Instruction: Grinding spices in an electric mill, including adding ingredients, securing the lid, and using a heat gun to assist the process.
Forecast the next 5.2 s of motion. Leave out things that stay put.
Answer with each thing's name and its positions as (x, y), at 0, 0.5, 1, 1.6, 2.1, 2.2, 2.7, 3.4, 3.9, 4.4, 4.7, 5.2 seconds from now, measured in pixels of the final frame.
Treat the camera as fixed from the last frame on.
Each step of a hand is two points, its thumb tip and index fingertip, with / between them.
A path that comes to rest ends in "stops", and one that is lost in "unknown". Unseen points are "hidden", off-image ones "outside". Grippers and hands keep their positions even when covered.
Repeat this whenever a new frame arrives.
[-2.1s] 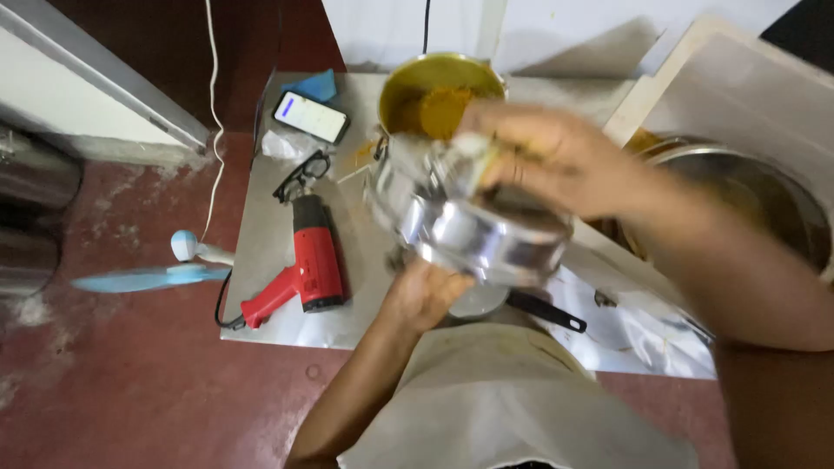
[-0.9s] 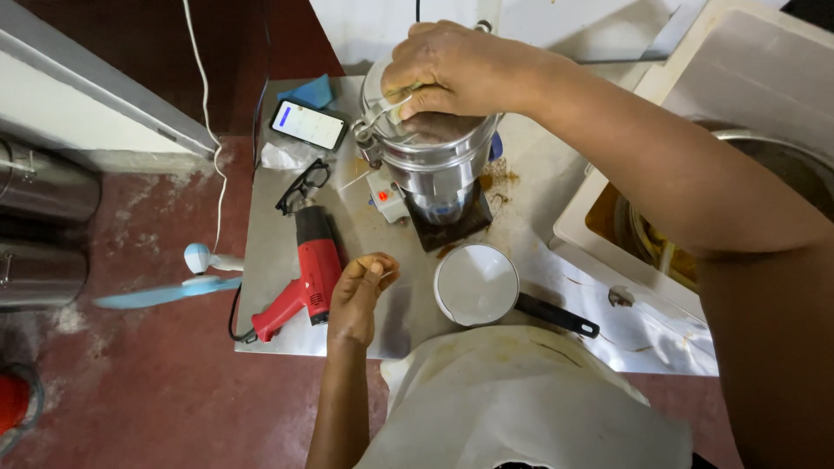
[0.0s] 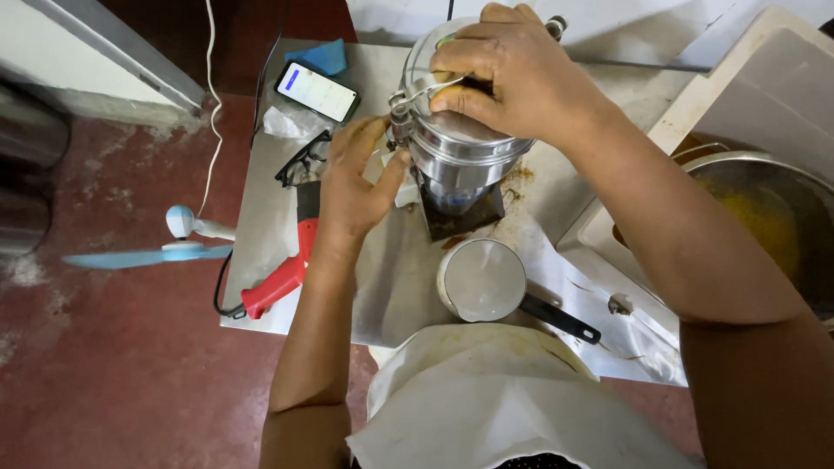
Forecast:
steel grinder lid with handle and clamps: (469, 85) (468, 87) (482, 97) (482, 97) (516, 102) (492, 105) (473, 98) (465, 112) (476, 108) (479, 97) (482, 94) (508, 85)
left hand: (405, 153)/(390, 123) (405, 142)/(388, 127) (403, 146)/(384, 133) (399, 156)/(382, 146) (389, 153)/(379, 159) (382, 148)/(378, 155) (382, 144)/(382, 153) (392, 152)/(396, 112) (387, 150)/(398, 112) (385, 151)/(394, 115) (392, 143)/(395, 112) (402, 147)/(407, 119)
right hand: (426, 106)/(441, 80) (422, 100)/(447, 82) (588, 34)/(569, 18) (538, 110)/(544, 84) (556, 37)/(537, 67) (498, 50)/(505, 68) (453, 61)/(469, 72) (427, 74)/(456, 77) (424, 78)/(433, 106) (466, 57)/(498, 52) (516, 24)/(490, 50) unknown

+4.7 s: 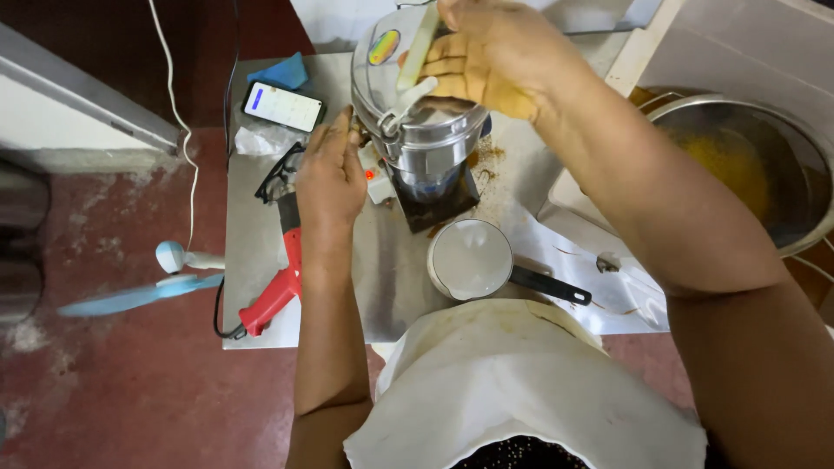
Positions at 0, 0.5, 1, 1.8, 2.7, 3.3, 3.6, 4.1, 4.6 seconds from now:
steel grinder lid with handle and clamps: (420, 73) (443, 62) (465, 51) (427, 93) (427, 82) (425, 83) (423, 83) (426, 82) (432, 83)
left hand: (350, 138)/(348, 108) (359, 139)/(360, 112) (349, 139)/(351, 111) (349, 140)/(348, 117) (349, 134)/(354, 114) (359, 136)/(363, 126) (373, 142)/(353, 112) (373, 144)/(357, 115) (360, 158)/(322, 87)

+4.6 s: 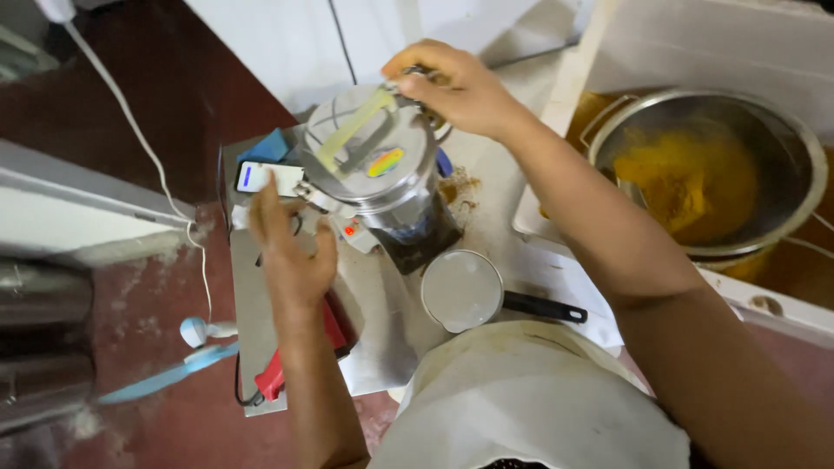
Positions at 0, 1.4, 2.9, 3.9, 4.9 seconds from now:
left hand: (318, 225)/(268, 174) (366, 114)/(365, 93) (389, 107)/(379, 94) (383, 116)/(359, 118) (341, 217)/(317, 191)
right hand: (396, 80)/(384, 74) (426, 83)/(412, 84) (429, 139)/(456, 123) (425, 138)/(418, 115) (329, 158)/(351, 136)

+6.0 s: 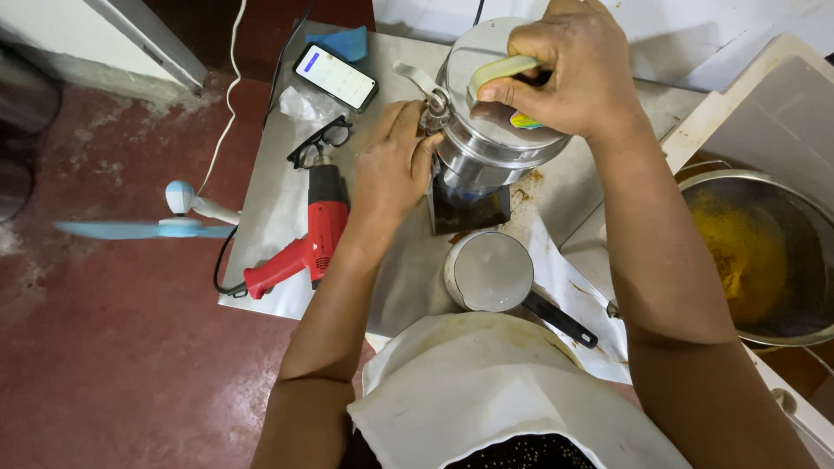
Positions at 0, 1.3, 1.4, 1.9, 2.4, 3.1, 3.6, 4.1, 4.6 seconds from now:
left hand: (436, 136)/(422, 105) (431, 136)/(421, 103) (430, 134)/(419, 102) (426, 133)/(422, 98) (434, 137)/(428, 100) (432, 137)/(427, 105) (418, 132)/(418, 103) (420, 124)/(433, 110) (422, 121)/(431, 131)
right hand: (474, 92)/(547, 77) (451, 107)/(526, 86) (449, 104)/(528, 82) (456, 94)/(518, 82) (466, 84)/(534, 73) (456, 94)/(525, 78) (468, 90)/(525, 82) (476, 109)/(499, 85) (600, 10)/(558, 27)

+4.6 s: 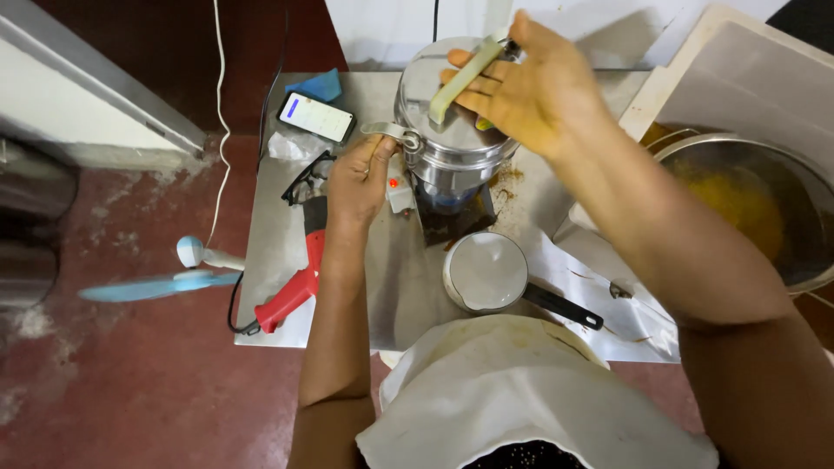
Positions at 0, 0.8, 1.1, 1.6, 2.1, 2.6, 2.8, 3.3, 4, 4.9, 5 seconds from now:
steel grinder lid with handle and clamps: (459, 98) (485, 95) (466, 103) (461, 101) (461, 103) (458, 102) (456, 100) (452, 99) (464, 102) (485, 95) (470, 98)
left hand: (387, 142)/(399, 149) (386, 150)/(392, 123) (387, 150)/(391, 124) (387, 150)/(387, 128) (385, 148)/(389, 128) (384, 149)/(390, 135) (389, 152)/(390, 135) (402, 146)/(392, 133) (426, 178)/(389, 147) (487, 79)/(476, 42) (494, 74)/(474, 55)
right hand: (516, 19)/(487, 39) (427, 122)/(410, 96) (407, 134)/(395, 117) (409, 139)/(397, 107) (429, 153)/(426, 98) (416, 144)/(434, 93) (413, 142)/(435, 95) (415, 144)/(431, 90) (524, 114)/(512, 67) (512, 116)/(523, 106) (508, 113)/(513, 108)

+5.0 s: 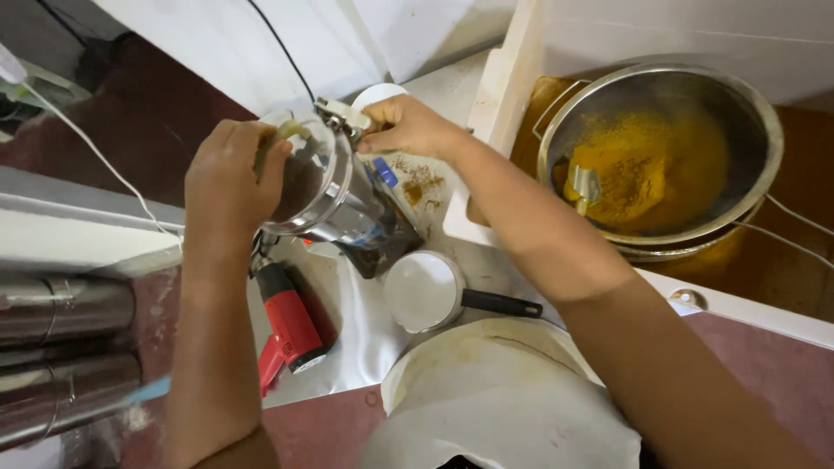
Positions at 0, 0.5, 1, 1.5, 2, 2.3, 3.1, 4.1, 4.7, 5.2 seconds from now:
steel grinder lid with handle and clamps: (284, 169) (294, 179) (296, 181) (290, 174) (296, 173) (295, 172) (300, 172) (228, 206) (160, 204) (264, 178)
left hand: (295, 142)/(271, 132) (296, 137)/(277, 151) (302, 136)/(278, 152) (296, 131)/(274, 152) (297, 126)/(276, 151) (297, 127)/(277, 152) (293, 120)/(273, 137) (176, 209)/(192, 167) (127, 247)/(131, 177) (194, 366)/(187, 343)
right hand: (355, 153)/(362, 145) (348, 144)/(349, 130) (365, 141)/(341, 117) (362, 138)/(343, 133) (354, 138)/(343, 127) (352, 137)/(335, 123) (359, 146)/(347, 133) (309, 72)/(307, 71) (227, 200)/(159, 178) (278, 126)/(252, 152)

